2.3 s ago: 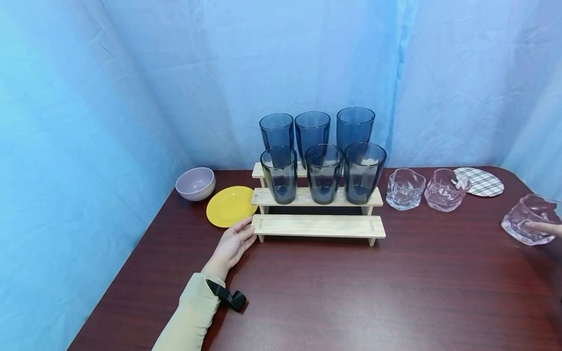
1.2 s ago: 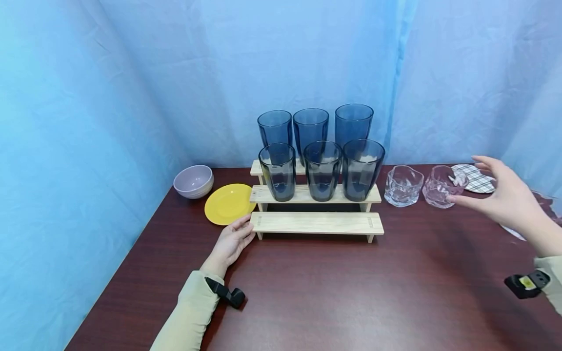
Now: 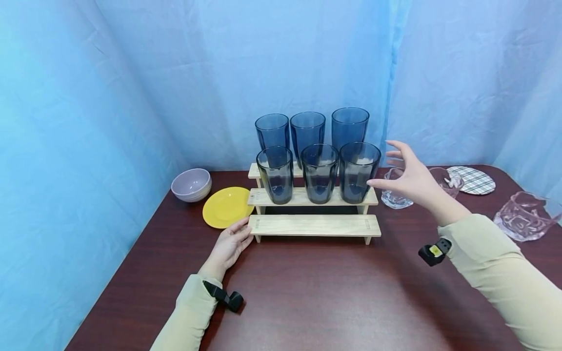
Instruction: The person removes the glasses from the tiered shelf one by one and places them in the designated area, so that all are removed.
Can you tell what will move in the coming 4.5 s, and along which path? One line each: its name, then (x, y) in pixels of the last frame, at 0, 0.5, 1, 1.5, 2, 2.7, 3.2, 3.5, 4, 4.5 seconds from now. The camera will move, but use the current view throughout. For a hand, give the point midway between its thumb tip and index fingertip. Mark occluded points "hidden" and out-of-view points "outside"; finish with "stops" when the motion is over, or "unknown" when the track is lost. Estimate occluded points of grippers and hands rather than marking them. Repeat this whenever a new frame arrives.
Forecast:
tall smoky gray glass: (357, 173) (357, 173) (358, 173) (358, 175) (364, 180) (384, 189) (413, 193) (434, 196) (464, 202) (483, 208)
right hand: (381, 160) (367, 158) (365, 159) (366, 162) (372, 168) (391, 182) (421, 188) (440, 189) (473, 193) (491, 194)

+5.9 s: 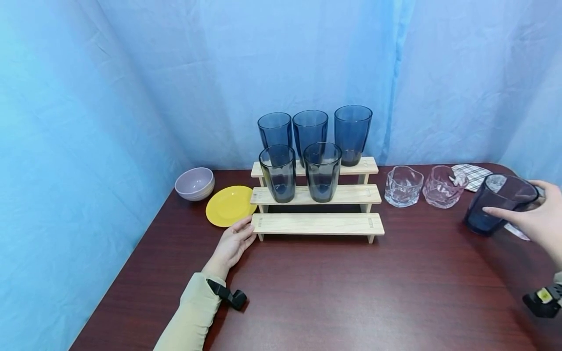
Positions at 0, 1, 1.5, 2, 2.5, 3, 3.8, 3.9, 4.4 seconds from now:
right hand: (509, 192) (505, 190) (516, 181) (509, 167) (464, 166) (418, 163) (366, 155) (360, 155) (340, 156)

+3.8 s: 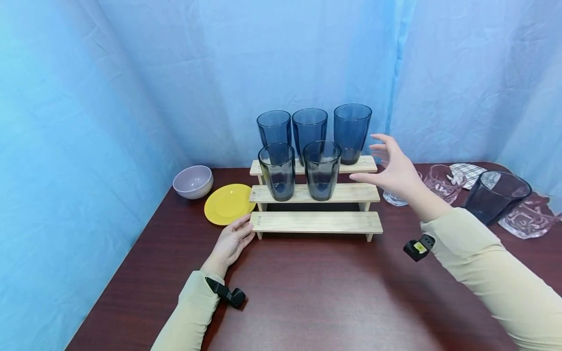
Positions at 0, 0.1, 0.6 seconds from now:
right hand: (365, 154) (360, 154) (339, 155)

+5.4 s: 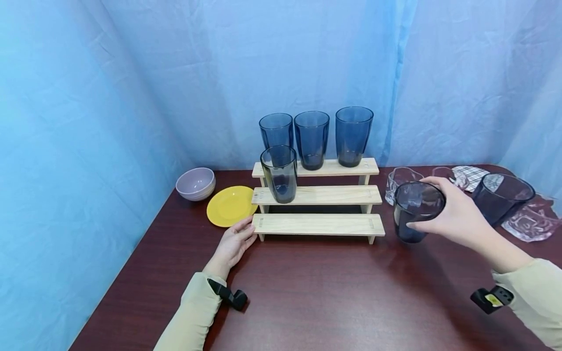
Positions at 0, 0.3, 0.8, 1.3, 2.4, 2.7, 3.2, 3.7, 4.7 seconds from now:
tall smoky gray glass: (417, 211) (426, 213) (439, 211) (444, 205) (444, 198) stops
right hand: (416, 202) (425, 205) (439, 201) (445, 192) (450, 184) (451, 184) (462, 187) (460, 191) (383, 189)

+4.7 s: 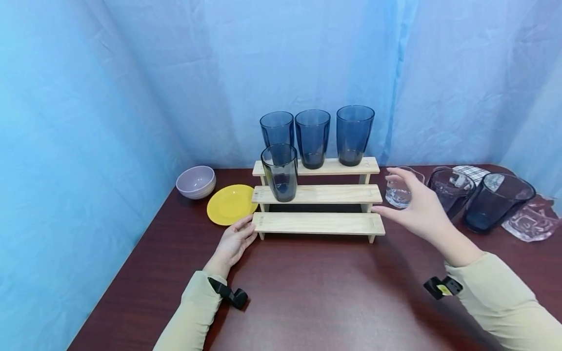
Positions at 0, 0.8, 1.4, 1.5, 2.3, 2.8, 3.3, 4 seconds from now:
tall smoky gray glass: (281, 173) (281, 173) (281, 173) (281, 173) (280, 172) (281, 174) (287, 178) (296, 185)
right hand: (383, 188) (324, 177) (296, 166) (293, 165) (289, 164) (290, 165) (295, 169) (304, 179)

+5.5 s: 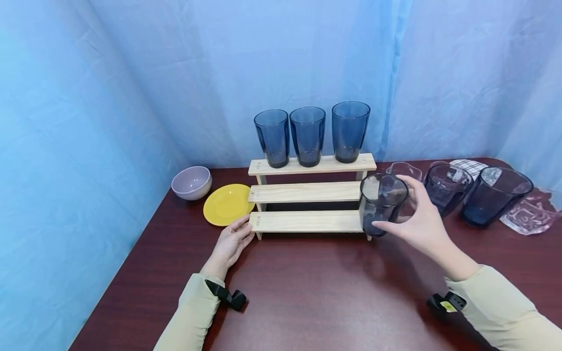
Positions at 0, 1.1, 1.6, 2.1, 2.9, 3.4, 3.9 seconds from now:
tall smoky gray glass: (381, 204) (407, 207) (405, 206) (405, 201) (401, 195) stops
right hand: (388, 198) (414, 197) (412, 196) (414, 195) (416, 191) stops

